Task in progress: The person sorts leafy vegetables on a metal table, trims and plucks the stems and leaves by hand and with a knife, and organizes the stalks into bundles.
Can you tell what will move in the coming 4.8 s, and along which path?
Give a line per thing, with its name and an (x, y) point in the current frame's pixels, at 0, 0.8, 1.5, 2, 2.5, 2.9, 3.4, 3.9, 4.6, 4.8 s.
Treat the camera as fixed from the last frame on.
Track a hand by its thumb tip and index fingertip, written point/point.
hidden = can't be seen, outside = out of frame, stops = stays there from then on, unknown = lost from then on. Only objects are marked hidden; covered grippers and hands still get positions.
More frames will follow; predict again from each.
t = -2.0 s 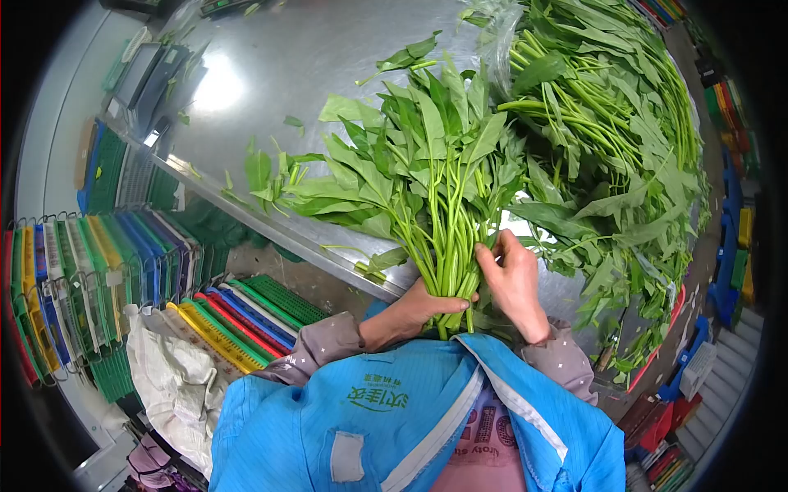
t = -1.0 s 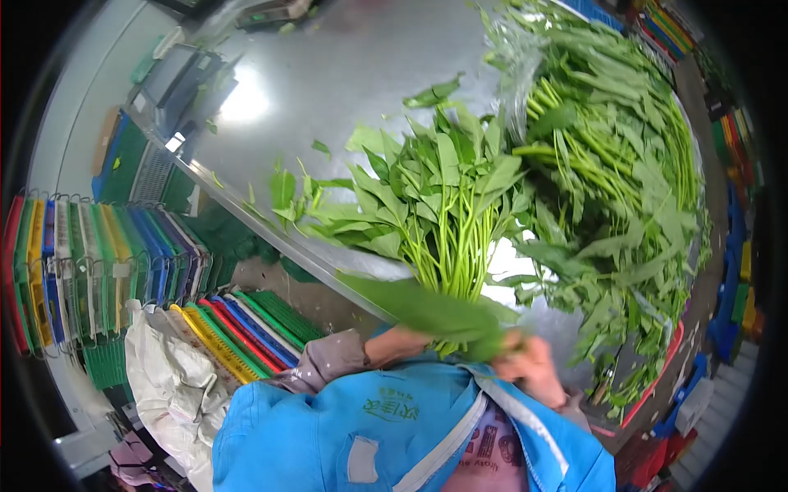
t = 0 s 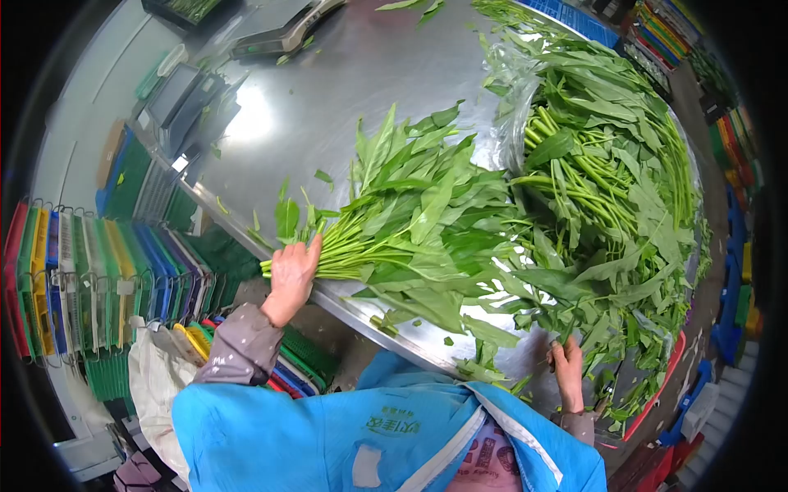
bunch of water spinach: (394, 231) (338, 67) (333, 73) stops
bunch of water spinach: hidden (654, 120) (647, 120) (666, 67) (592, 291) (527, 318) (547, 294) (620, 227) (517, 246) (499, 281)
left hand: (305, 260)/(317, 235) (358, 71)/(364, 76) (346, 121)/(342, 102) (417, 203)/(418, 148) (614, 341)/(616, 315) (514, 246)/(515, 258) (547, 238)/(548, 234) (629, 238)/(625, 217) (522, 307)/(537, 291) (554, 267)/(552, 222)
right hand: (555, 342)/(554, 342) (645, 279)/(645, 265) (682, 187)/(692, 177) unknown

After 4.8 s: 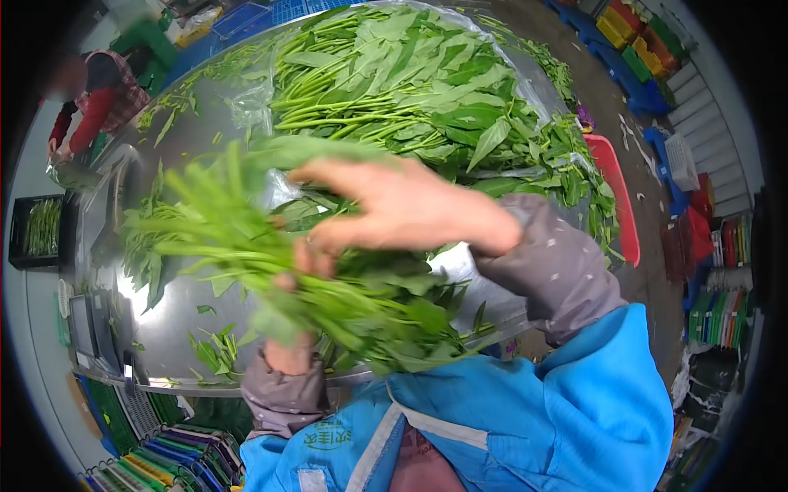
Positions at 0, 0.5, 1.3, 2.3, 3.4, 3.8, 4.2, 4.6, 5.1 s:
bunch of water spinach: (320, 289) (180, 302) (321, 293) (305, 297) (361, 275) (360, 272) (339, 281) (294, 311) (288, 333)
small knife with wooden handle: (561, 252) (561, 252) (489, 276) (407, 268) (457, 261) stops
left hand: (284, 269)/(278, 232) (156, 289)/(148, 269) (366, 285)/(361, 267) (358, 290)/(361, 277) (321, 296)/(296, 252) (394, 325)/(378, 280) (337, 319)/(318, 282) (271, 331)/(278, 295) (280, 338)/(298, 300)
right hand: (328, 236)/(310, 178) (503, 240)/(503, 212) (487, 280)/(489, 260) (434, 273)/(436, 262) (377, 273)/(353, 273) (367, 268)/(364, 260) (397, 282)/(392, 263) (424, 263)/(421, 242) (366, 296)/(350, 263)

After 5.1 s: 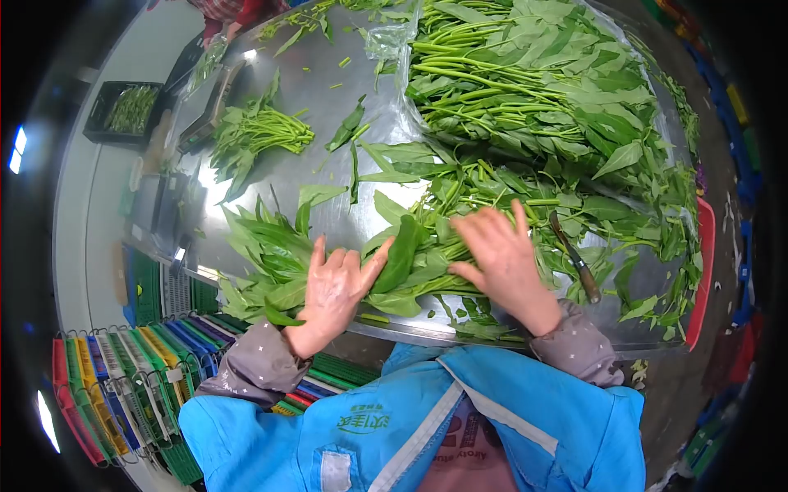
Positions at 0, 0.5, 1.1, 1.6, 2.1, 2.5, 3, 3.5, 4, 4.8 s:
bunch of water spinach: (363, 268) (364, 280) (362, 285) (362, 278) (378, 282) (387, 285) (372, 290) (374, 283) (375, 276) (357, 291)
left hand: (356, 270)/(391, 238) (359, 280)/(396, 246) (349, 295)/(385, 266) (333, 274)/(367, 245) (347, 295)/(371, 252) (369, 312)/(381, 256) (362, 331)/(362, 274) unknown
right hand: (461, 261)/(461, 222) (464, 258)/(458, 253) (501, 228)/(505, 232) (483, 253)/(469, 247) (576, 193)/(579, 193) (460, 295)/(450, 273) (630, 182)/(617, 174) (490, 269)/(484, 262) (511, 262)/(496, 269) (583, 170)/(575, 179)

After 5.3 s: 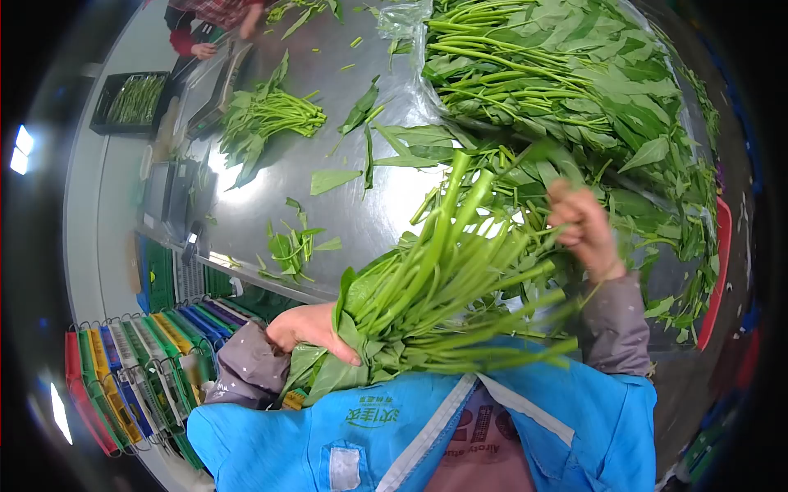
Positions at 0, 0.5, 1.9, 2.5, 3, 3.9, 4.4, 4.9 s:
bunch of water spinach: (394, 314) (401, 322) (385, 291) (399, 314) (370, 280) (391, 307) (401, 333) (383, 304)
left hand: (354, 371)/(393, 320) (385, 355)/(403, 295) (363, 343)/(383, 301) (369, 367)/(399, 319) (327, 336)/(355, 303) (344, 358)/(381, 320) (358, 363)/(402, 333) (350, 314)/(413, 272)
right hand: (562, 190)/(553, 192) (471, 296)/(464, 283) (546, 224)/(546, 184) (491, 213)/(483, 198) (556, 183)/(551, 178) (493, 229)/(485, 223) (463, 238)/(441, 176) (467, 361)/(439, 317)

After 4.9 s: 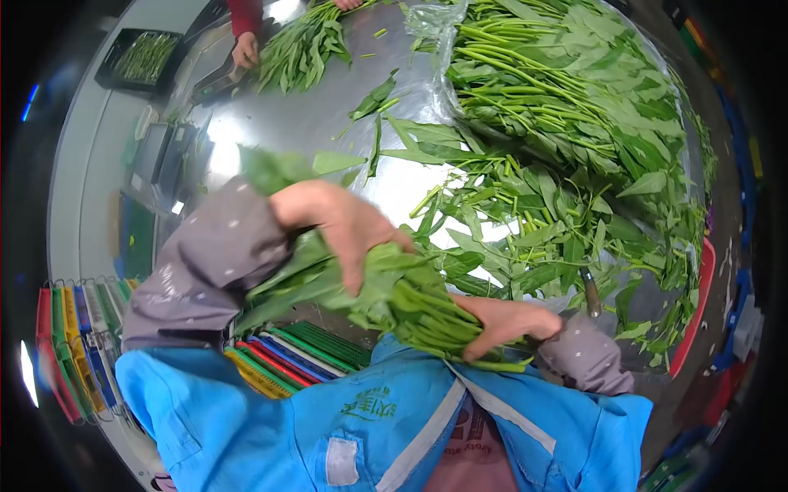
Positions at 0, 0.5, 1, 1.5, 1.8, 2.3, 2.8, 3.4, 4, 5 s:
bunch of water spinach: (382, 289) (429, 236) (413, 200) (408, 218) (413, 221) (412, 213) (384, 141) (370, 185) (373, 182) (418, 201)
left hand: (350, 295)/(416, 261) (404, 334)/(414, 327) (411, 275)/(426, 262) (426, 287)/(429, 264) (441, 288)/(444, 276) (437, 295)/(435, 292) (315, 213)/(310, 212) (379, 254)/(385, 246) (383, 260)/(394, 242) (392, 272)/(406, 246)
right hand: (459, 355)/(433, 310) (480, 323)/(467, 309) (466, 275)/(452, 270) (468, 275)/(455, 275) (452, 285)/(443, 279) (478, 278)/(477, 267) (507, 238)/(507, 211) (392, 256)/(395, 246) (390, 239)/(402, 244) (436, 240)/(422, 242)

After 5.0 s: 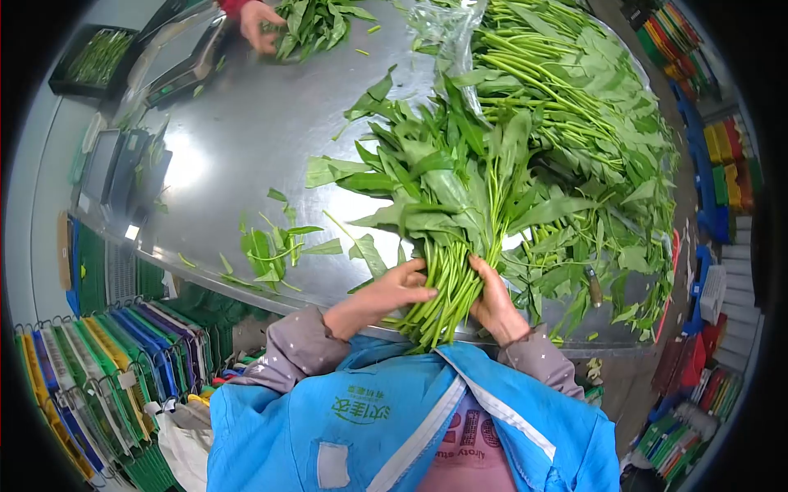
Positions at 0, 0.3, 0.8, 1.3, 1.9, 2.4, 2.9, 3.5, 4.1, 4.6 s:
bunch of water spinach: (449, 215) (449, 214) (440, 211) (432, 211) (448, 205) (447, 218) (438, 218) (432, 211) (412, 206) (430, 217)
left hand: (436, 295)/(433, 263) (448, 303)/(457, 287) (463, 309)/(464, 286) (458, 310)/(463, 282) (463, 310)/(460, 285) (467, 307)/(470, 295) (473, 315)/(475, 292) (472, 313)/(478, 292) (481, 307)/(483, 276) (435, 311)/(461, 290)
right hand: (474, 255)/(453, 258) (472, 260)/(453, 262) (470, 285)/(483, 281) (474, 314)/(484, 313) (478, 265)/(469, 254) (478, 266)/(456, 279) (473, 283)/(483, 284) (474, 289)/(482, 292) (449, 326)/(476, 266) (454, 319)/(457, 279)

